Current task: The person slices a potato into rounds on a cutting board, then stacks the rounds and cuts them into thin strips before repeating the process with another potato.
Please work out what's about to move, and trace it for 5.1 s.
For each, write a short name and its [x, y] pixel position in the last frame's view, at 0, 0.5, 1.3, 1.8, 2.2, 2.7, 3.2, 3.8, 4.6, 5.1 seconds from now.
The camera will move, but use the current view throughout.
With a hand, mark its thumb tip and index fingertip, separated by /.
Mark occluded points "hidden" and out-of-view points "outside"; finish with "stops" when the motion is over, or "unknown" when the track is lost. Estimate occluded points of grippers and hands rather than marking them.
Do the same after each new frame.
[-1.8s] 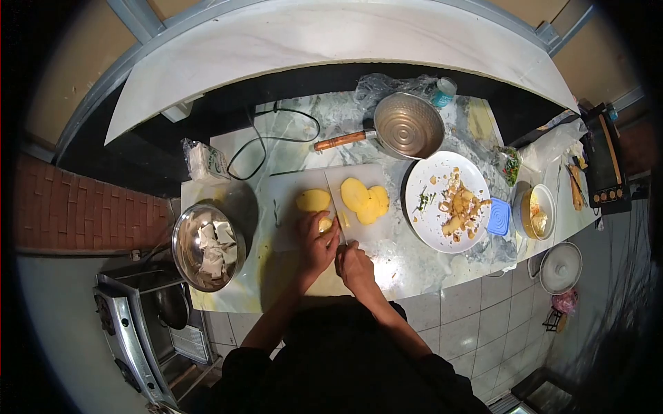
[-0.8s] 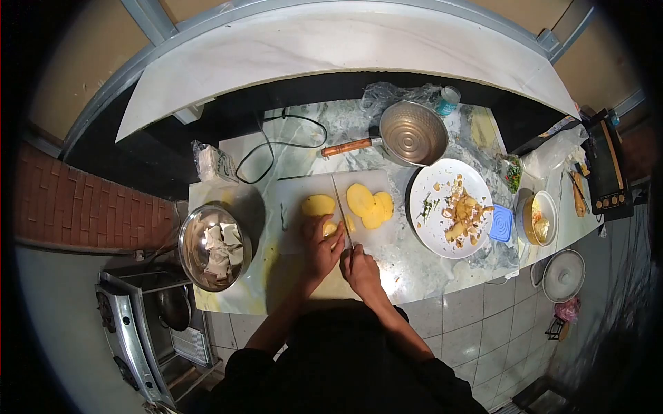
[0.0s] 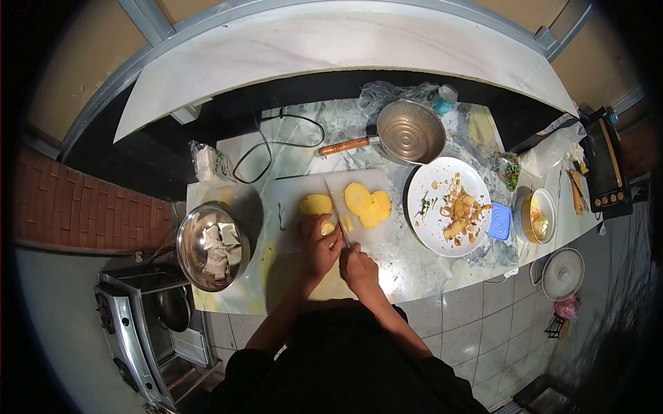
kitchen knife: [338, 218] [343, 221] [349, 224] [352, 231] [352, 226] [345, 218] [340, 225] stops
left hand: [341, 238]/[339, 228] [343, 239]/[340, 226] [343, 236]/[340, 223] [346, 230]/[343, 215] [340, 224]/[338, 211] [328, 237]/[320, 222] [332, 246]/[328, 221] [336, 239]/[334, 218] stops
right hand: [347, 255]/[355, 254] [347, 261]/[358, 257] [355, 261]/[363, 257] [359, 269]/[363, 266] [358, 264]/[363, 259] [351, 251]/[358, 246] [346, 259]/[351, 255] stops

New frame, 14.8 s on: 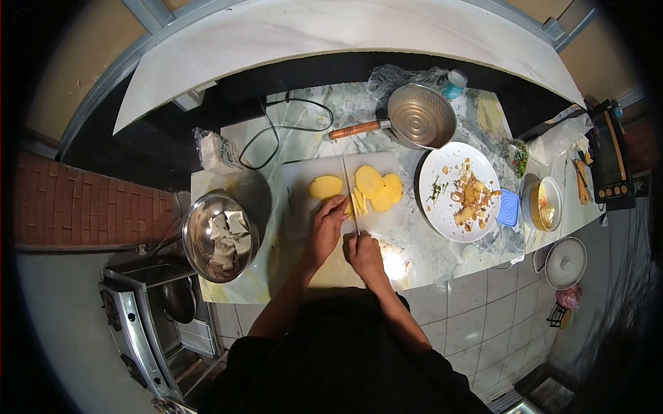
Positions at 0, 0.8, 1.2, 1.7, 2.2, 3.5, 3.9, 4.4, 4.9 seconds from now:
right hand: [352, 236]/[356, 239] [350, 237]/[357, 242] [354, 239]/[359, 240] [352, 235]/[355, 239] [348, 236]/[355, 241] [351, 236]/[355, 240] [349, 237]/[356, 240] [358, 238]/[365, 242] [363, 229]/[362, 251]

